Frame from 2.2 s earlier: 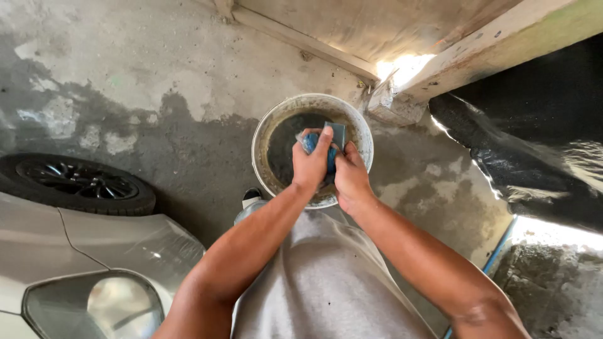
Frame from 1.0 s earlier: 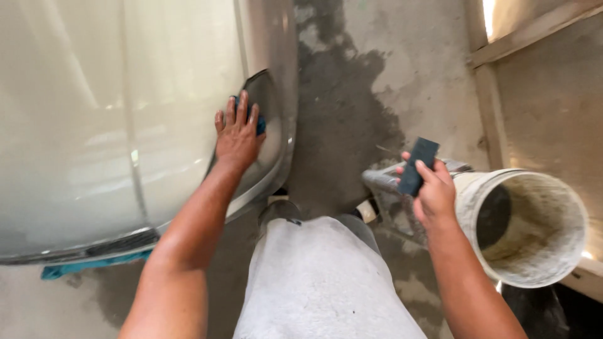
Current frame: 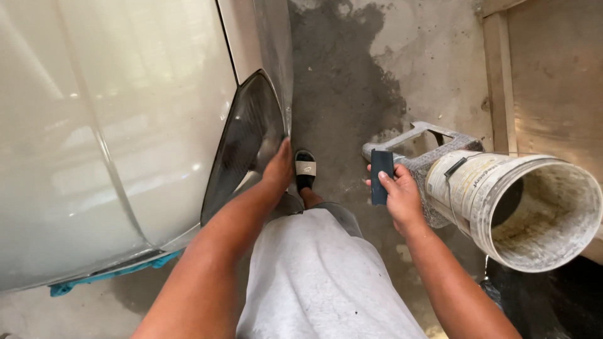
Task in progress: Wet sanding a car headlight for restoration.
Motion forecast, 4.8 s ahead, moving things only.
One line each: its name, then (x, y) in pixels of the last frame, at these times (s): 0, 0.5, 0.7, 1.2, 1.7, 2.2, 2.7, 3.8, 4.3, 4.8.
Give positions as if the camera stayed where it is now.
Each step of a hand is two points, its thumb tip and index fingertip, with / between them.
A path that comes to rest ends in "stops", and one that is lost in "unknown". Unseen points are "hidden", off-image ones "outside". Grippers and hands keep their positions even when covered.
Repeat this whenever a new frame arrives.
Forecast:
small teal cloth: (256, 142) (269, 105) (243, 196) (254, 160) (245, 145) (234, 129) (221, 110) (208, 94) (209, 95) (214, 99)
dark sandpaper block: (382, 176) (368, 162) (366, 168) (301, 217) (292, 259) (296, 256) (279, 199) (232, 169) (235, 161) (245, 142)
left hand: (287, 170)/(287, 152) (262, 148)/(277, 120) (219, 223)/(239, 210) (238, 190)/(255, 170) (259, 183)/(272, 165) (209, 238)/(215, 223) (202, 120)/(214, 102) (203, 119)/(196, 84) (202, 118)/(197, 84) (209, 123)/(208, 92)
right hand: (381, 174)/(378, 168) (367, 162)/(365, 152) (363, 168)/(366, 154) (298, 218)/(304, 203) (293, 261)/(298, 246) (296, 260)/(300, 244) (280, 205)/(287, 189) (230, 186)/(234, 168) (238, 176)/(229, 155) (242, 156)/(234, 136)

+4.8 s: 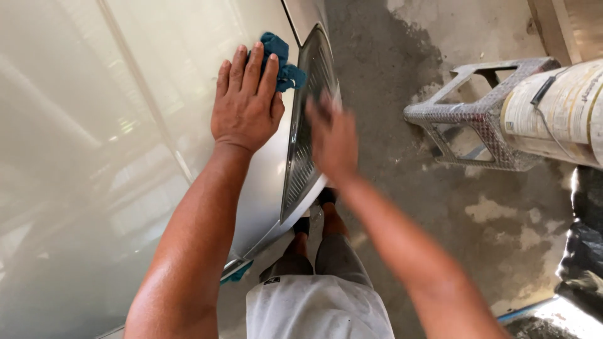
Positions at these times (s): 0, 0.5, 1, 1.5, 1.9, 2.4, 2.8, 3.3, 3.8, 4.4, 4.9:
small teal cloth: (280, 62) (259, 52) stops
dark sandpaper block: (318, 108) (318, 96) (326, 69) (340, 99) (342, 108) (341, 108) (326, 106) (320, 102) (309, 135) (314, 129) (320, 140)
left hand: (278, 94)/(272, 56) (255, 86)/(240, 45) (257, 84)/(242, 44) stops
right hand: (317, 126)/(306, 103) (311, 110)/(302, 83) (325, 85)/(321, 57) (340, 105)/(341, 84) (343, 112)/(344, 93) (343, 113)/(344, 94) (327, 112)/(320, 90) (321, 119)/(312, 92) (314, 151)/(301, 128) (309, 126)/(309, 131) (325, 150)/(313, 133)

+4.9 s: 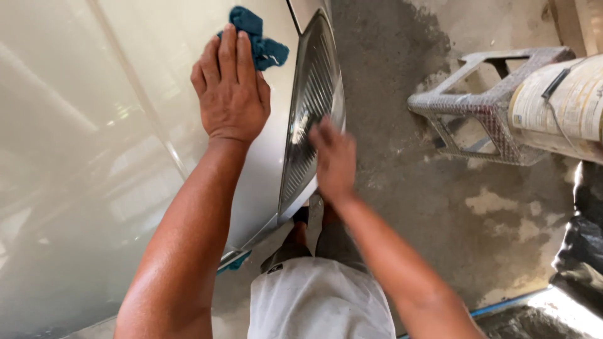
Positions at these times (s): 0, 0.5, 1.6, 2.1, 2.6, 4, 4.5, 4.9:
dark sandpaper block: (319, 135) (333, 155) (344, 98) (339, 72) (324, 81) (324, 63) (321, 53) (310, 153)
right hand: (324, 145)/(312, 128) (331, 154)/(338, 137) (343, 105)/(345, 82) (340, 88)/(338, 63) (321, 96)/(320, 68) (325, 85)/(316, 54) (326, 77)/(312, 49) (313, 162)/(295, 152)

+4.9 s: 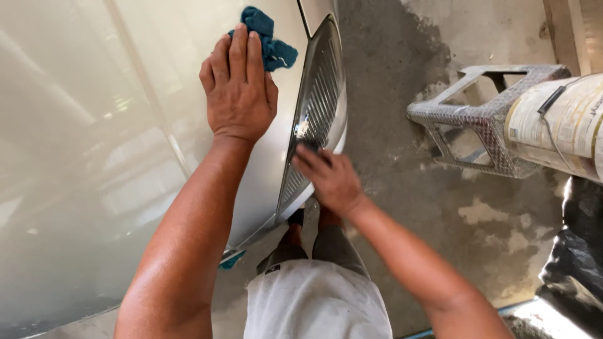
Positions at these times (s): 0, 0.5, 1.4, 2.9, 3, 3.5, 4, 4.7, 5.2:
small teal cloth: (268, 40) (267, 41) (268, 39) (269, 41) (268, 41) (268, 42) (328, 115) hidden hidden
dark sandpaper block: (312, 154) (335, 132) (345, 130) (341, 104) (319, 140) (311, 132) (338, 186) (394, 211) (405, 207)
left hand: (266, 75)/(251, 33) (264, 75)/(250, 37) (262, 75)/(249, 34) (262, 74)/(250, 34) (265, 77)/(251, 33) (261, 77)/(252, 36) (313, 152)/(327, 124) (349, 150)/(348, 132) (355, 85)/(353, 56)
right hand: (314, 163)/(298, 153) (331, 148)/(336, 122) (344, 132)/(345, 116) (337, 119)/(342, 97) (317, 157)/(313, 136) (317, 147)/(304, 125) (338, 185)/(325, 170) (395, 209)/(379, 197) (406, 204)/(393, 191)

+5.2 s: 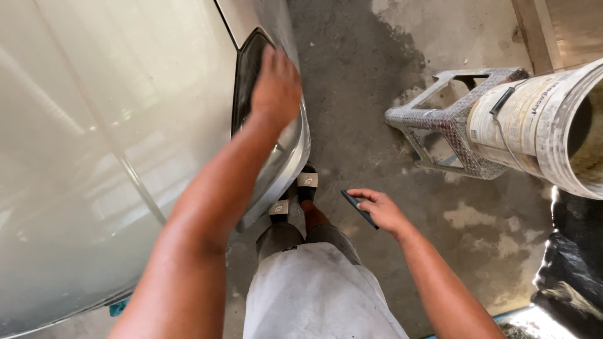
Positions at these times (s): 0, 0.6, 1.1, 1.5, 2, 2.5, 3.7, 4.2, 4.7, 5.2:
small teal cloth: hidden (289, 133) (271, 143) (255, 151) (244, 195) (186, 93) stops
dark sandpaper block: (360, 209) (357, 210) (345, 229) (318, 246) (305, 218) (251, 146) (262, 84) (262, 104) (257, 148) (252, 175)
left hand: (297, 93)/(295, 66) (274, 154)/(284, 135) (253, 225)/(260, 207) (227, 168)/(245, 148) (221, 205)/(236, 185) (186, 117)/(176, 81) stops
right hand: (360, 206)/(349, 194) (358, 208)/(348, 193) (346, 226)/(337, 210) (318, 245)/(311, 228) (305, 218)/(304, 197) (251, 157)/(250, 135) (261, 102)/(255, 77) (260, 118)/(253, 96) (255, 161)/(247, 140) (250, 188)/(241, 165)

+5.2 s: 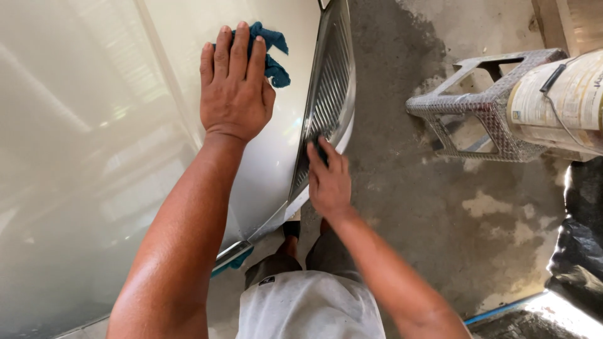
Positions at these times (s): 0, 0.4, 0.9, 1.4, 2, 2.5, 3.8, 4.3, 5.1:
small teal cloth: (268, 52) (267, 53) (268, 53) (269, 51) (268, 51) hidden (351, 125) (337, 135) (283, 55)
dark sandpaper block: (319, 151) (336, 65) (340, 50) (326, 119) (316, 172) (381, 169) (407, 204) (377, 213) (304, 173)
left hand: (262, 79)/(258, 38) (261, 80)/(256, 39) (262, 78)/(255, 40) (258, 77)/(254, 38) (262, 79)/(256, 40) (320, 175)/(332, 151) (327, 159)/(343, 138) (311, 151)/(327, 126) (267, 76)/(264, 38)
right hand: (315, 165)/(309, 140) (329, 83)/(325, 51) (331, 67)/(330, 36) (319, 136)/(317, 108) (316, 192)/(312, 169) (380, 172)/(378, 152) (406, 205)/(406, 187) (374, 214)/(374, 195) (300, 184)/(301, 165)

